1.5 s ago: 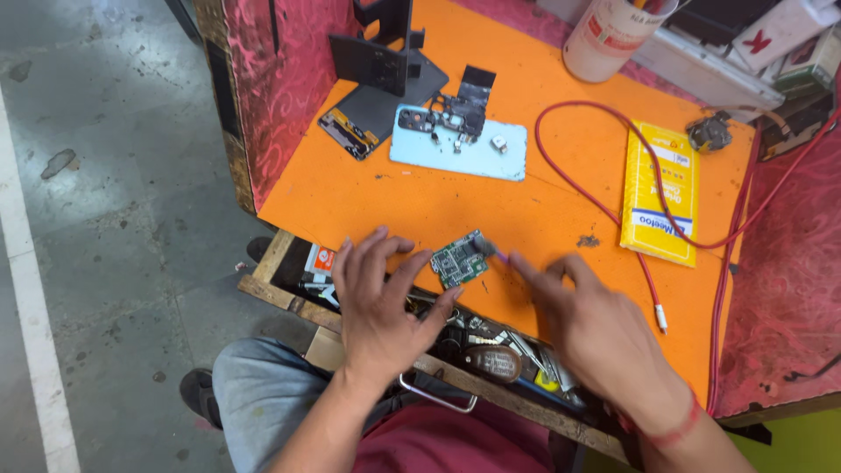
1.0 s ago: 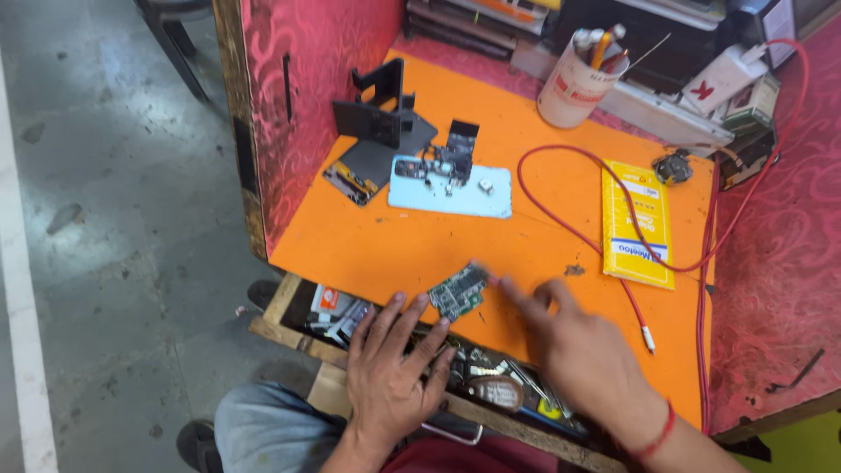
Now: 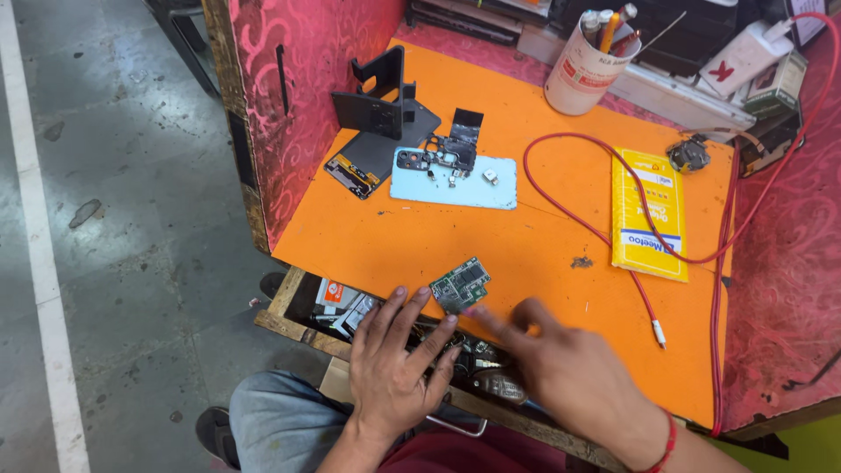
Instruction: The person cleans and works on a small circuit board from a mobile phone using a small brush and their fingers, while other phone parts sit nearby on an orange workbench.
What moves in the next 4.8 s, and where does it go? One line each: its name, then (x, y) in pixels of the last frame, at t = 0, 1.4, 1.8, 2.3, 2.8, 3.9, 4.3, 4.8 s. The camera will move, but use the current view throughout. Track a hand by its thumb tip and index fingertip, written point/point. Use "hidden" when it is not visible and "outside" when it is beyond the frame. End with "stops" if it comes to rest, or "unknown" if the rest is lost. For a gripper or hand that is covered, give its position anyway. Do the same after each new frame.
small green circuit board: (460, 285) (460, 275) (456, 295) (467, 289) (459, 298) (442, 304) (445, 289) (444, 280)
purple toothbrush: (469, 310) (493, 281) (468, 271) (491, 295) (503, 286) (470, 296) (498, 305) (478, 308)
left hand: (453, 350)/(453, 315) (454, 349)/(453, 319) (471, 319)/(439, 271) (479, 314)/(443, 275) (464, 327)/(437, 288) (427, 326)/(424, 277) (433, 313)/(420, 261) (434, 301)/(428, 249)
right hand: (509, 364)/(472, 305) (546, 335)/(505, 270) (508, 321)/(477, 273) (534, 345)/(488, 287) (561, 319)/(506, 282) (529, 328)/(479, 294) (557, 333)/(502, 296) (542, 364)/(487, 303)

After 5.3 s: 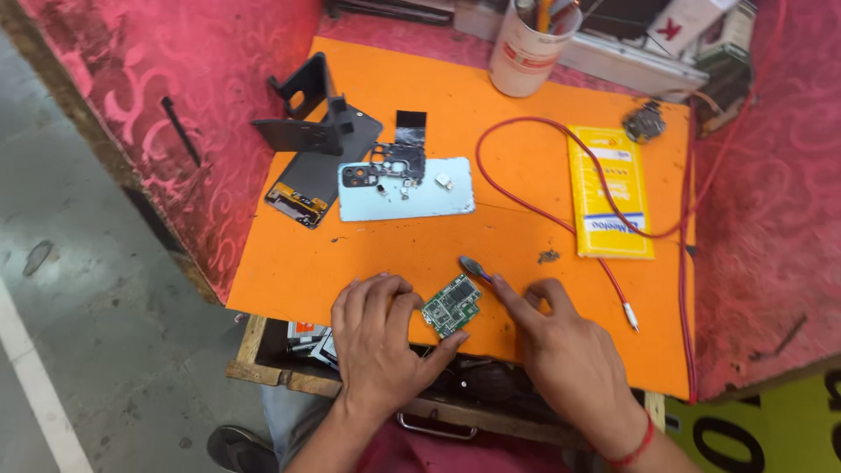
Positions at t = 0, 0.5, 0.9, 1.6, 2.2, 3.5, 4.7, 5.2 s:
small green circuit board: (451, 306) (448, 286) (445, 277) (449, 278) (450, 288) (450, 292) (448, 281) (448, 281)
purple toothbrush: (488, 279) (473, 303) (474, 297) (471, 311) (475, 313) (484, 286) (452, 291) (492, 301)
left hand: (465, 332)/(416, 302) (456, 322)/(419, 290) (454, 317)/(422, 289) (449, 324)/(418, 287) (448, 332)/(423, 293) (447, 333)/(420, 300) outside/(441, 466) outside/(426, 396)
right hand: (536, 337)/(499, 275) (526, 357)/(471, 298) (526, 354)/(481, 294) (524, 350)/(477, 298) (523, 367)/(472, 313) (528, 340)/(492, 282) (494, 336)/(465, 296) (540, 346)/(504, 300)

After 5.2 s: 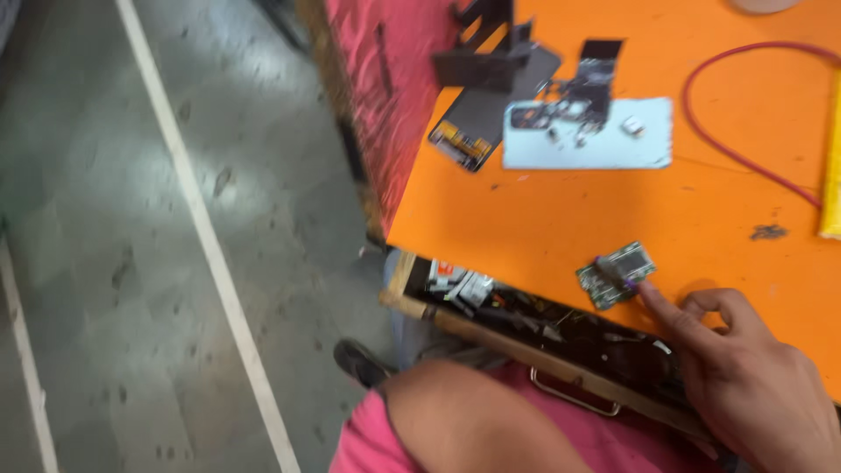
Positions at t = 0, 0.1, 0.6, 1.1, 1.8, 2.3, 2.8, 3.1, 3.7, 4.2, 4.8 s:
small green circuit board: (615, 275) (615, 275) (597, 277) (602, 280) (608, 275) (605, 274) (602, 274) (600, 275) stops
purple toothbrush: (629, 285) (601, 289) (606, 258) (613, 292) (618, 294) (586, 302) (619, 290) (627, 287) (625, 277) (621, 275) (571, 310)
left hand: outside outside/(629, 472) (598, 307)/(566, 253) (603, 314)/(566, 252) (593, 312)/(571, 254) (588, 308)/(568, 251) (588, 308)/(563, 254) (584, 310)/(564, 253) (584, 309)/(564, 254) (580, 308)/(563, 253) (573, 310)/(562, 254)
right hand: (687, 350)/(646, 287) (643, 345)/(610, 282) (668, 343)/(620, 265) (654, 365)/(620, 286) (672, 345)/(634, 266) (664, 357)/(612, 279) (661, 357)/(619, 289) (688, 361)/(640, 285) (663, 353)/(619, 279) (668, 363)/(608, 287) (652, 362)/(588, 294)

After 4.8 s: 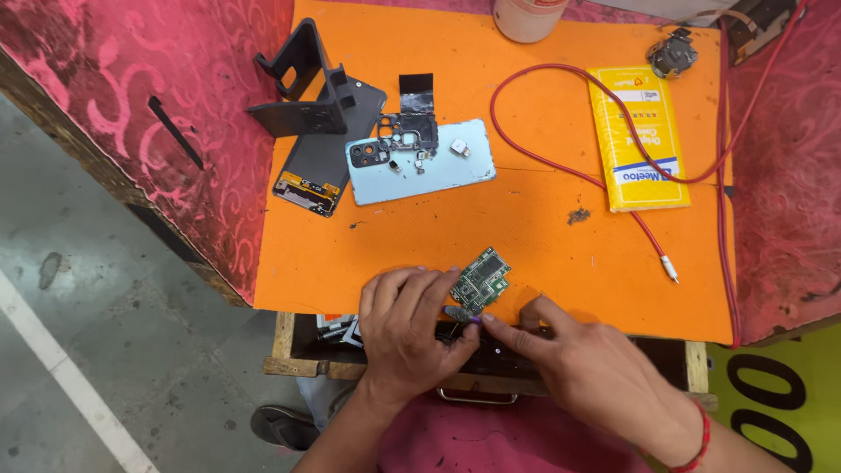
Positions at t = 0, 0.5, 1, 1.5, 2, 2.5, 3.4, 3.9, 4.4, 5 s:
purple toothbrush: (476, 318) (479, 317) (483, 310) (504, 279) (503, 274) (510, 268) (480, 321) (488, 301) (499, 291) (491, 303)
right hand: (550, 346)/(486, 300) (548, 346)/(488, 300) (544, 350)/(490, 296) (556, 343)/(500, 284) (560, 340)/(497, 286) (561, 339)/(511, 284) (537, 351)/(490, 308) (549, 339)/(495, 289) (546, 335)/(498, 291) (549, 334)/(498, 279)

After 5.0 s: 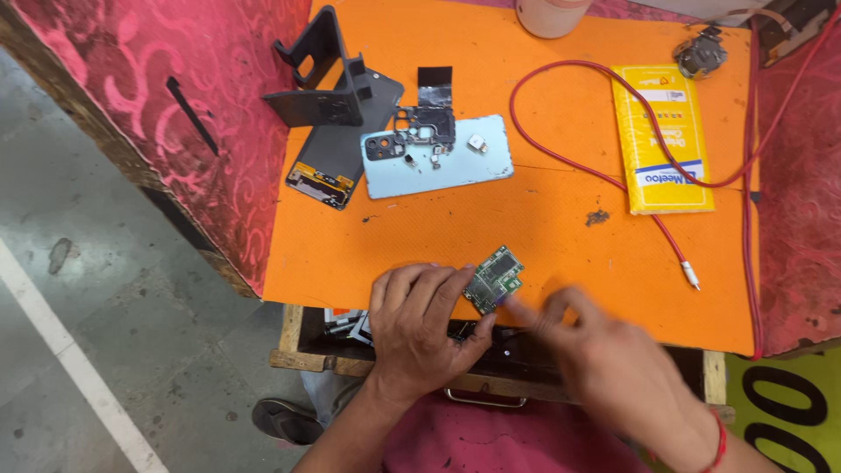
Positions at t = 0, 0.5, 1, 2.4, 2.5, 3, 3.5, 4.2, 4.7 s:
purple toothbrush: (503, 300) (492, 305) (501, 301) (512, 288) (519, 263) (511, 271) (507, 292) (510, 288) (519, 308)
right hand: (561, 334)/(512, 276) (561, 345)/(506, 287) (560, 346)/(505, 294) (564, 335)/(506, 281) (574, 323)/(522, 263) (564, 325)/(517, 279) (564, 334)/(511, 279) (568, 330)/(519, 274) (581, 367)/(531, 295)

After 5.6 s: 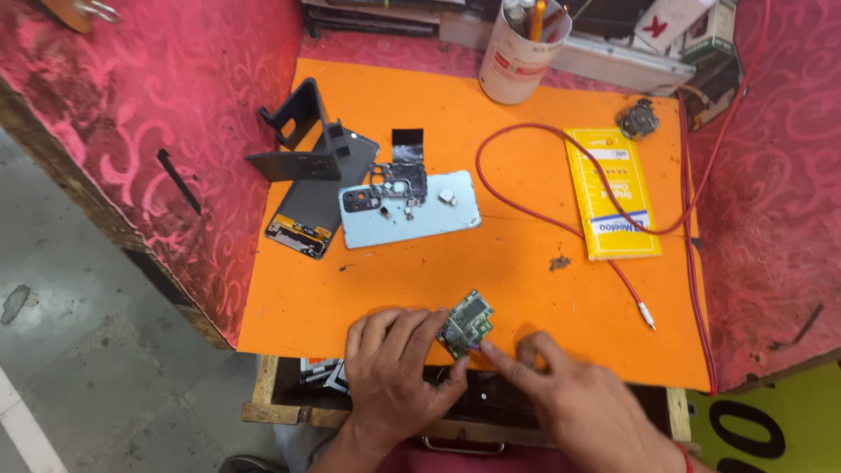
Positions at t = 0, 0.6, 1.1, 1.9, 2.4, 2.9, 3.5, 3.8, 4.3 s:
small green circuit board: (465, 323) (464, 327) (463, 321) (451, 322) (451, 322) (450, 313) (447, 318) (447, 319) (439, 319)
purple toothbrush: (476, 343) (490, 312) (484, 342) (453, 365) (400, 357) (413, 358) (398, 339) (408, 357) (423, 367)
left hand: (464, 354)/(441, 309) (462, 357)/(438, 311) (459, 352)/(433, 309) (464, 397)/(467, 374) (394, 373)/(417, 368) (387, 403)/(417, 349) (376, 381)/(388, 342) (385, 395)/(410, 341) (391, 404)/(420, 360)
right hand: (544, 389)/(485, 333) (539, 371)/(490, 309) (551, 391)/(494, 326) (476, 383)/(482, 314) (474, 376)/(469, 309) (476, 334)/(454, 291) (479, 326)/(458, 291) (480, 323)/(457, 291) (473, 322)/(454, 292)

